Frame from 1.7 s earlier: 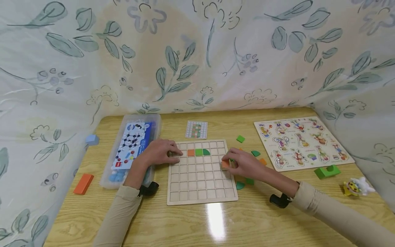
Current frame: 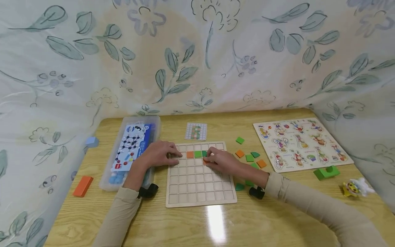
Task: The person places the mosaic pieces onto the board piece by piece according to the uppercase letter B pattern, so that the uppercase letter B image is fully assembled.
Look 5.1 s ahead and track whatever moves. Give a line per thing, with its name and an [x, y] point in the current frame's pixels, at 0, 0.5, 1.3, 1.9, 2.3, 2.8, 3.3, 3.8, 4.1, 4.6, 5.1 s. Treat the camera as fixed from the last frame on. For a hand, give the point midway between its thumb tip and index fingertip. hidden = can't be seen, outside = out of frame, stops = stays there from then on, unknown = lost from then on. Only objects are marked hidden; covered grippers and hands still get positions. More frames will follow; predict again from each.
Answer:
light green square tile: [239, 141] [239, 141] [239, 141] [239, 141] [239, 141] [240, 140] [240, 141] [240, 140] [240, 140] [228, 143] [192, 161]
right hand: [206, 164] [207, 163] [244, 142] [245, 142] [244, 142] [244, 146] [241, 143] [241, 144] [241, 145] [229, 144] [194, 164]

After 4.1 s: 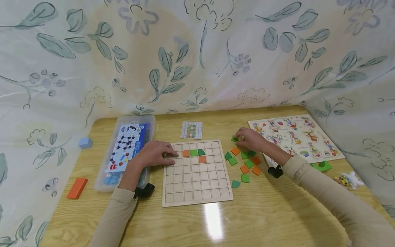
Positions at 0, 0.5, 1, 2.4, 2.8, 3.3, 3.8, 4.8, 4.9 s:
light green square tile: [235, 139] [224, 141] [188, 160] stops
right hand: [236, 143] [224, 143] [190, 163] [204, 166] [237, 154] [237, 151] [236, 153] stops

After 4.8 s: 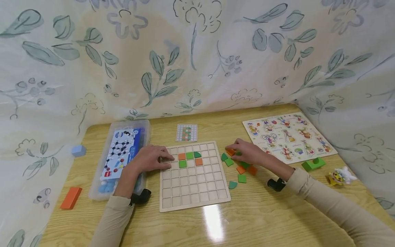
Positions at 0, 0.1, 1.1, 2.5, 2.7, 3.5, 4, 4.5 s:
orange square tile: [231, 152] [231, 152] [231, 153] [208, 166] [198, 169] [184, 173] stops
right hand: [230, 155] [230, 155] [231, 157] [207, 168] [196, 171] [182, 178] [181, 177] [181, 175]

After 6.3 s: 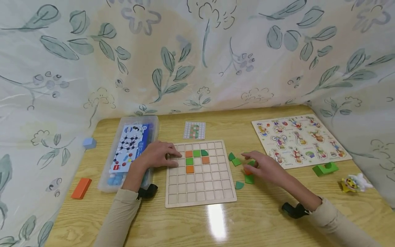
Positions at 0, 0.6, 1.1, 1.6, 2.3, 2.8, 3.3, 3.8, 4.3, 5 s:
right hand: [245, 162] [251, 159] [250, 163] [252, 160] [253, 160] [255, 159] [244, 160] [231, 158] [232, 159] [237, 166]

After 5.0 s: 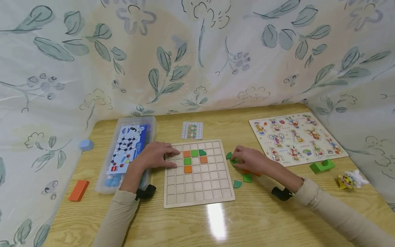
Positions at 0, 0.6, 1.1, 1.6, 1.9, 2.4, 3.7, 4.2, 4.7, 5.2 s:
light green square tile: [235, 161] [234, 163] [213, 168] [199, 169] stops
right hand: [234, 165] [233, 164] [212, 171] [198, 172] [195, 172] [196, 172] [226, 158] stops

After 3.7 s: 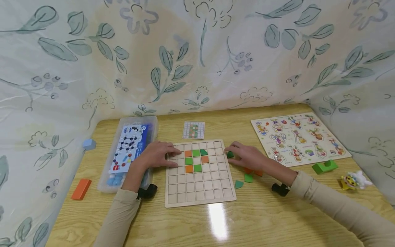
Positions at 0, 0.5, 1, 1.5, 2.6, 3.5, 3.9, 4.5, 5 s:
dark green quarter-circle tile: [230, 155] [230, 155] [230, 155] [230, 155] [229, 155] [232, 153] [232, 153] [226, 157] [213, 162]
right hand: [228, 158] [228, 157] [228, 158] [229, 157] [230, 156] [233, 158] [232, 157] [227, 159] [213, 163]

